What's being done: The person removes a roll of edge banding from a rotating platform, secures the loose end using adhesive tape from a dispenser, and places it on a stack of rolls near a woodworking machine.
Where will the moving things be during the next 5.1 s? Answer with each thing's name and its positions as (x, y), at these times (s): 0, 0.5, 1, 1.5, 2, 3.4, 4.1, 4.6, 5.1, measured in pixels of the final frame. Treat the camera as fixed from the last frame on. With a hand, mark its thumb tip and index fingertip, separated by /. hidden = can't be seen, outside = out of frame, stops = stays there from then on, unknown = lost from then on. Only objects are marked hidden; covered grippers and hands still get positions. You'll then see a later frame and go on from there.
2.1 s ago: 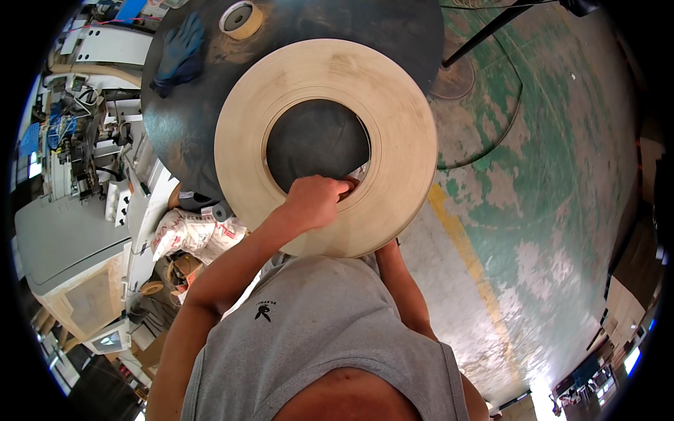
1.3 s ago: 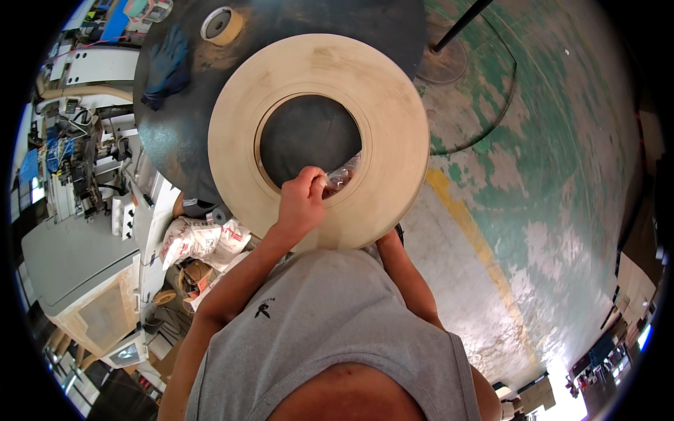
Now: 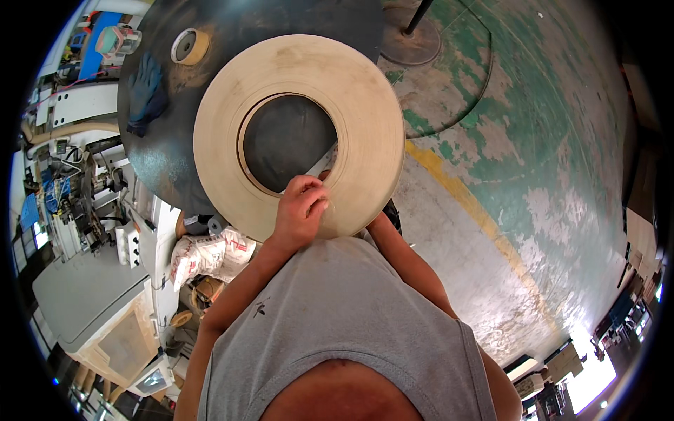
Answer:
large beige edge banding roll: (348, 135) (347, 132) (347, 131) (346, 133) (347, 128) (351, 106) (347, 107) (351, 113) (354, 119)
small roll of clear tape: hidden hidden hidden (376, 225) (386, 232) (369, 213) (340, 191) (333, 187) (327, 180)
left hand: (325, 203)/(323, 193) (331, 205)/(318, 182) (330, 205)/(317, 180) (329, 203)/(316, 180) (332, 201)/(321, 178) (347, 203)/(333, 181) (334, 211)/(331, 182) (326, 204)/(328, 184) (317, 185)/(320, 173)
right hand: (343, 181)/(325, 173) (343, 184)/(328, 173) (352, 207)/(349, 188) (373, 226)/(368, 218) (377, 233)/(377, 233) (366, 225)/(360, 207) (337, 194)/(341, 183) (327, 177)/(332, 178) (349, 191)/(343, 176)

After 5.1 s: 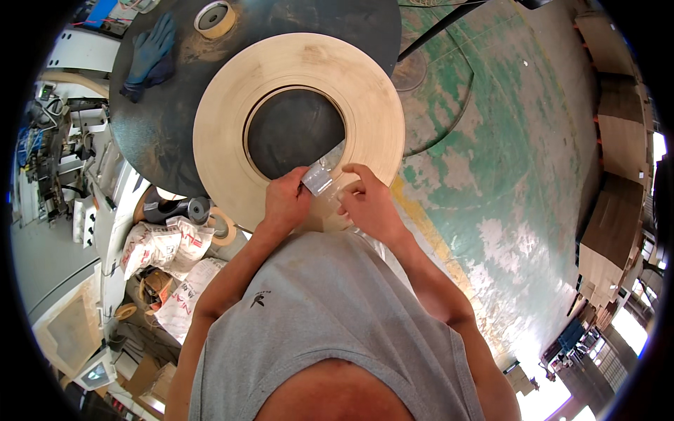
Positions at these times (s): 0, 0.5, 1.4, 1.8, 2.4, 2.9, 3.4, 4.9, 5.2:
large beige edge banding roll: (354, 128) (356, 129) (354, 131) (356, 131) (355, 131) (355, 132) (354, 131) (355, 142) (358, 145)
small roll of clear tape: (317, 180) (316, 173) (309, 172) (309, 174) (306, 173) (305, 171) (311, 160) (314, 167) (316, 171)
left hand: (307, 183)/(311, 172) (306, 175)/(308, 168) (302, 172)/(305, 164) (302, 174)/(305, 166) (297, 175)/(303, 167) (299, 173)/(305, 168) (307, 162)/(315, 151) (303, 168)/(304, 158) (304, 175)/(309, 165)
right hand: (341, 192)/(335, 178) (331, 218)/(318, 201) (337, 182)/(331, 177) (339, 179)/(334, 176) (331, 181)/(328, 180) (335, 181)/(329, 180) (339, 185)/(334, 182) (345, 191)/(345, 188) (349, 198)/(347, 195)

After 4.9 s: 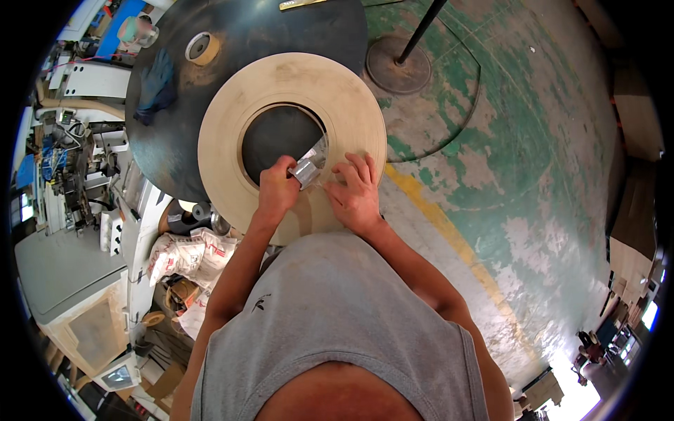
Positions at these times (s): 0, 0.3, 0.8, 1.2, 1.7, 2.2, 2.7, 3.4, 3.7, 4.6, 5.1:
large beige edge banding roll: (336, 143) (339, 146) (340, 145) (336, 144) (332, 148) (331, 151) (332, 154) (335, 153) (347, 153) (345, 149) (336, 145)
small roll of clear tape: (304, 172) (307, 175) (309, 177) (309, 181) (306, 180) hidden hidden (361, 233) (355, 234) (317, 191) (304, 168)
left hand: (294, 173)/(294, 163) (296, 179)/(300, 170) (298, 184)/(307, 171) (296, 186)/(306, 174) (294, 188)/(303, 179) (302, 183)/(306, 176) (312, 189)/(313, 185) (316, 178)/(313, 168) (333, 222)/(346, 199) (314, 191)/(314, 183) (292, 169)/(292, 168)
right hand: (331, 191)/(330, 188) (335, 197)/(333, 195) (337, 194)/(333, 191) (396, 189)/(396, 181) (331, 189)/(322, 182) (327, 203)/(322, 187) (334, 212)/(334, 192) (362, 230)/(371, 241) (356, 222)/(360, 238) (377, 189)/(354, 181) (336, 175)/(321, 172)

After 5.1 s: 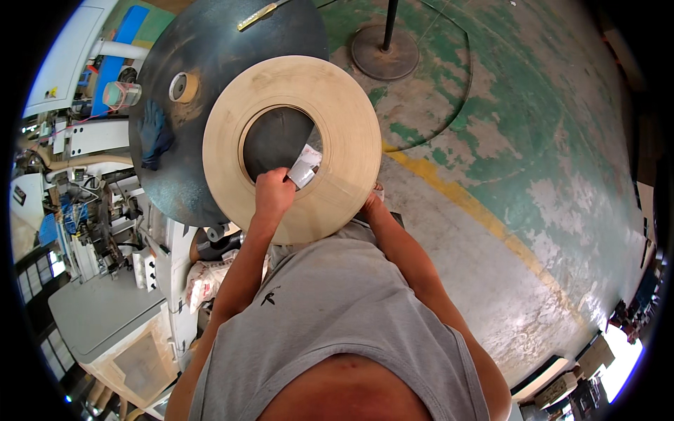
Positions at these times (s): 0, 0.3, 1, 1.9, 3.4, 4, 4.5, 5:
large beige edge banding roll: (332, 145) (330, 145) (328, 146) (336, 139) (356, 100) (356, 95) (351, 83) (366, 105)
small roll of clear tape: (301, 174) (299, 178) hidden (359, 216) (406, 191) (399, 179) (386, 155) (364, 146)
left hand: (290, 177)/(291, 176) (286, 181)/(283, 183) (301, 196)/(301, 181) (314, 187)/(314, 172) (364, 170)/(352, 146) (385, 184)/(382, 158) (386, 167)/(379, 150) (362, 150)/(357, 138)
right hand: (338, 174)/(324, 174) (327, 176)/(316, 176) (327, 194)/(320, 184) (354, 205)/(348, 206) (404, 185)/(416, 195) (390, 164)/(402, 180) (388, 152)/(396, 162) (417, 128)/(389, 130)

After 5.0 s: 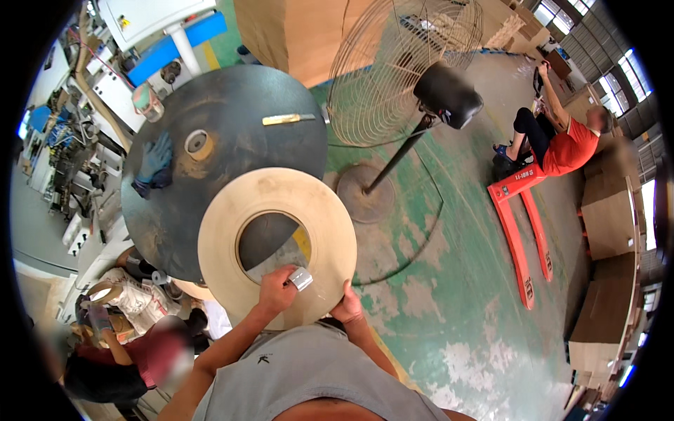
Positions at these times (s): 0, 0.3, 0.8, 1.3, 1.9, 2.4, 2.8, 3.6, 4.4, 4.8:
large beige edge banding roll: (318, 246) (315, 244) (313, 237) (342, 331) (355, 403) (347, 409) (336, 380) (340, 365) (342, 355) (337, 361)
small roll of clear tape: (300, 279) (294, 280) (322, 283) (367, 335) (367, 411) (362, 411) (353, 379) (358, 366) hidden hidden
left hand: (297, 281)/(298, 270) (286, 282)/(288, 272) (317, 291)/(313, 286) (373, 344)/(365, 335) (369, 415)/(365, 410) (364, 414)/(361, 411) (354, 381)/(353, 378) (358, 366)/(356, 364) stops
right hand: (347, 281)/(326, 273) (325, 293)/(317, 281) (361, 297)/(349, 281) (413, 347)/(408, 332) (366, 404)/(363, 397) (349, 414)/(349, 407) (340, 388)/(339, 382) (340, 368)/(346, 368) (353, 352)/(354, 347) (365, 354)/(363, 351)

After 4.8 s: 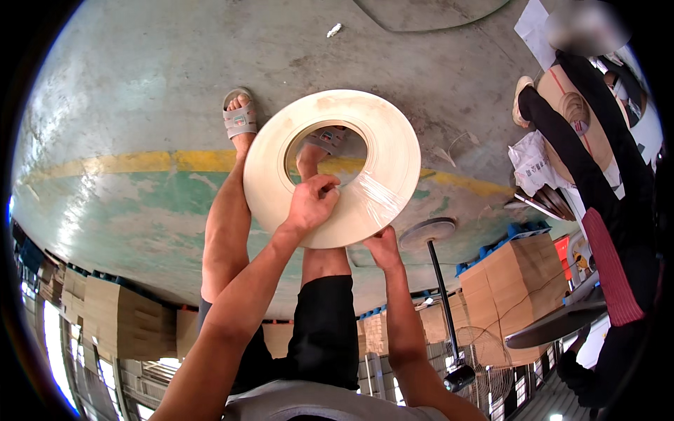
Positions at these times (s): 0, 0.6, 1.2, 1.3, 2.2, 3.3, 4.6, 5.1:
small roll of clear tape: hidden (376, 258) (379, 239) (379, 239) (326, 165) (362, 251) (365, 266) (362, 242)
left hand: (333, 193)/(336, 185) (366, 258)/(387, 243) (365, 244)/(385, 222) (365, 240)/(387, 221) (318, 169)/(322, 160) (335, 189)/(337, 183) (352, 270)/(371, 243) (345, 241)/(362, 224)
right hand: (358, 232)/(358, 220) (382, 249)/(373, 246) (391, 233)/(378, 238) (394, 229)/(380, 236) (356, 190)/(348, 177) (350, 213)/(352, 198) (369, 253)/(365, 263) (370, 245)/(370, 243)

